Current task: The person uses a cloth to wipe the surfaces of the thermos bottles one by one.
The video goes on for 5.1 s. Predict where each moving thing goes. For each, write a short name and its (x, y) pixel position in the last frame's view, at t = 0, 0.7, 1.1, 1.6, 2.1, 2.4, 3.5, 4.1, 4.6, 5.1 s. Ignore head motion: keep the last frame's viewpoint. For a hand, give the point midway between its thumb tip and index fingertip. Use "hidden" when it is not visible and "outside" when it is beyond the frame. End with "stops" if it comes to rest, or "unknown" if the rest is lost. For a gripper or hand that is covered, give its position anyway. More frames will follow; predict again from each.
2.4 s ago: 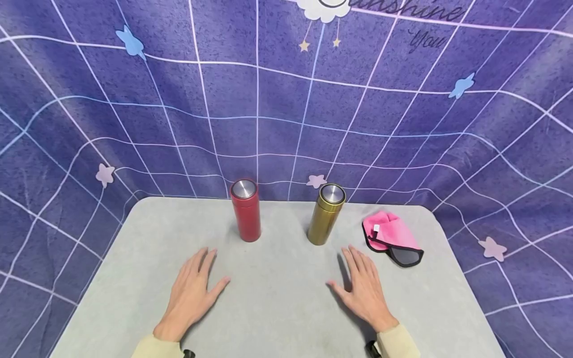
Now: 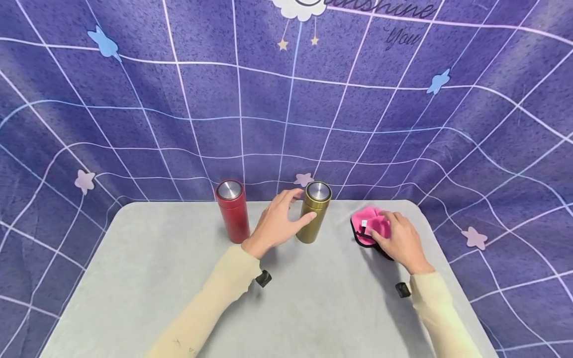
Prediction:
pink cloth with black trim: (376, 228) (375, 228) (372, 227) (370, 227) (372, 228) (370, 233) (340, 224) (337, 226) (341, 232) (346, 241)
left hand: (303, 203) (314, 194) (316, 194) (314, 196) (315, 196) (315, 197) (305, 199) stops
right hand: (370, 222) (372, 219) (366, 223) (365, 227) (368, 227) (367, 233) (332, 213) (326, 216) (330, 222) (335, 232)

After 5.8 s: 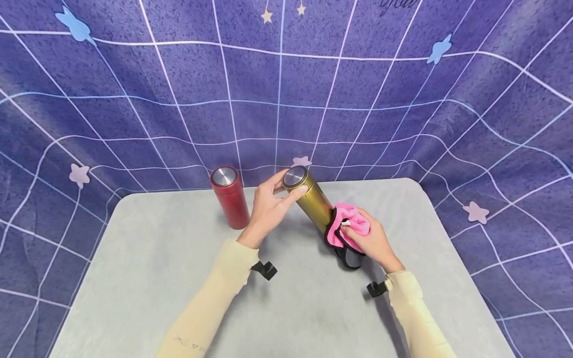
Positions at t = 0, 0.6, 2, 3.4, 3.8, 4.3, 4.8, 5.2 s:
pink cloth with black trim: (347, 231) (346, 231) (332, 213) (324, 214) (325, 215) (325, 224) (329, 234) (329, 240)
left hand: (294, 179) (294, 179) (304, 189) (306, 186) (306, 183) stops
right hand: (338, 220) (336, 220) (321, 202) (313, 215) (313, 218) (313, 229) (315, 241) (316, 251)

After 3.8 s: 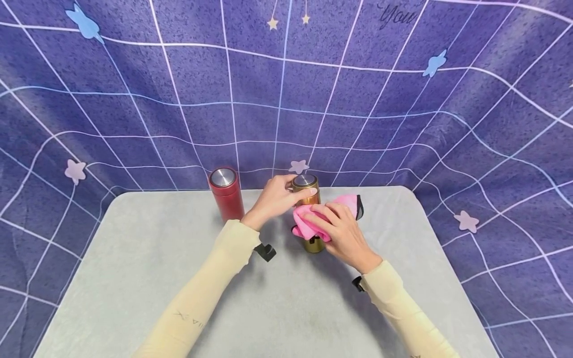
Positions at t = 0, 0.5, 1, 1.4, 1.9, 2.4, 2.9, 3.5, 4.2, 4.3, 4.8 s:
pink cloth with black trim: (321, 219) (321, 228) (324, 238) (324, 244) (325, 248) (324, 246) (323, 236) (320, 225) (321, 218) (322, 219) (330, 225)
right hand: (309, 222) (309, 233) (310, 246) (311, 255) (312, 261) (310, 256) (308, 243) (307, 231) (309, 221) (310, 222) (318, 225)

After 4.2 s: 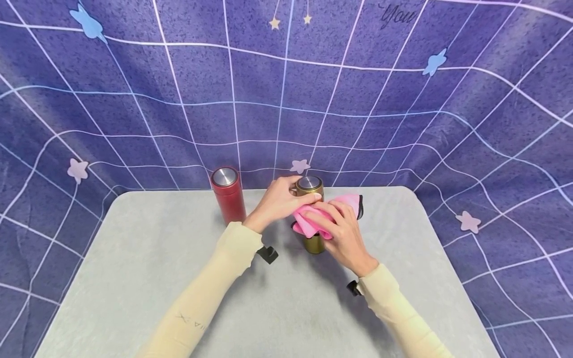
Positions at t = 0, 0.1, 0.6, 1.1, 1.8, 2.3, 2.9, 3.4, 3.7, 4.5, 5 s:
gold thermos bottle: (312, 213) (313, 213) (314, 210) (314, 211) (313, 223) stops
pink cloth with black trim: (322, 217) (324, 218) (331, 224) (339, 226) (347, 217) (345, 203) (326, 200) (324, 199) (324, 199) (321, 198) (320, 197)
left hand: (309, 192) (310, 192) (314, 192) (315, 192) (312, 217) (310, 225) stops
right hand: (310, 220) (311, 221) (320, 224) (327, 222) (343, 209) (340, 191) (315, 193) stops

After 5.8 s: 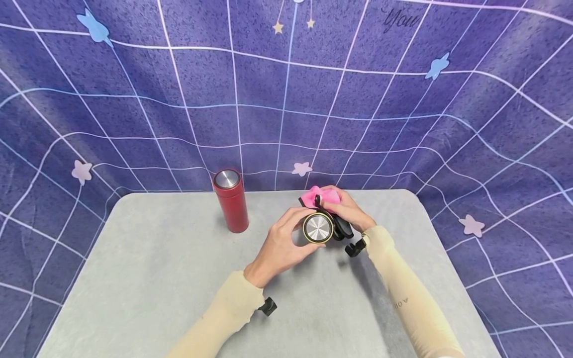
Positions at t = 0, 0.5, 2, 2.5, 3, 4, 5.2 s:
gold thermos bottle: (318, 230) (316, 230) (316, 218) (314, 217) (312, 212) stops
pink cloth with black trim: (322, 201) (324, 201) (352, 226) (354, 233) (338, 232) (324, 204) (317, 227)
left hand: (314, 229) (313, 230) (317, 206) (313, 197) (312, 188) stops
right hand: (313, 197) (313, 197) (349, 213) (352, 219) (334, 226) (294, 211) (293, 241)

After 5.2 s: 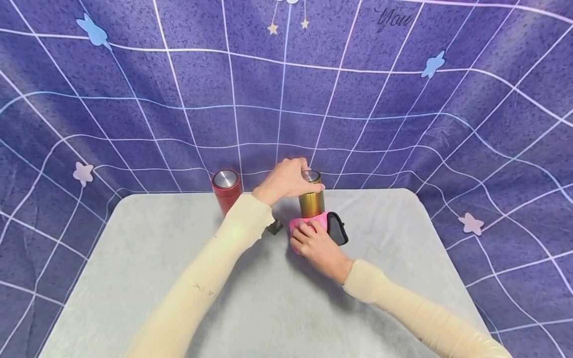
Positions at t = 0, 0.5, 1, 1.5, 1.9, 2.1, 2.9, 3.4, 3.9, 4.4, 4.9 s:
gold thermos bottle: (312, 208) (311, 209) (312, 209) (314, 207) (317, 205) (318, 206) (316, 213) (316, 213) (318, 220) (315, 222) (314, 224)
pink cloth with black trim: (316, 226) (317, 234) (316, 231) (317, 219) (321, 209) (322, 209) (336, 246) (345, 252) (353, 243) (362, 206) (327, 190)
left hand: (308, 183) (308, 183) (309, 185) (312, 187) (314, 189) (315, 189) (316, 189) (311, 202) (315, 216) (312, 219) (311, 223)
right hand: (292, 241) (294, 250) (293, 245) (289, 231) (295, 218) (295, 218) (318, 247) (330, 250) (344, 240) (357, 195) (319, 176)

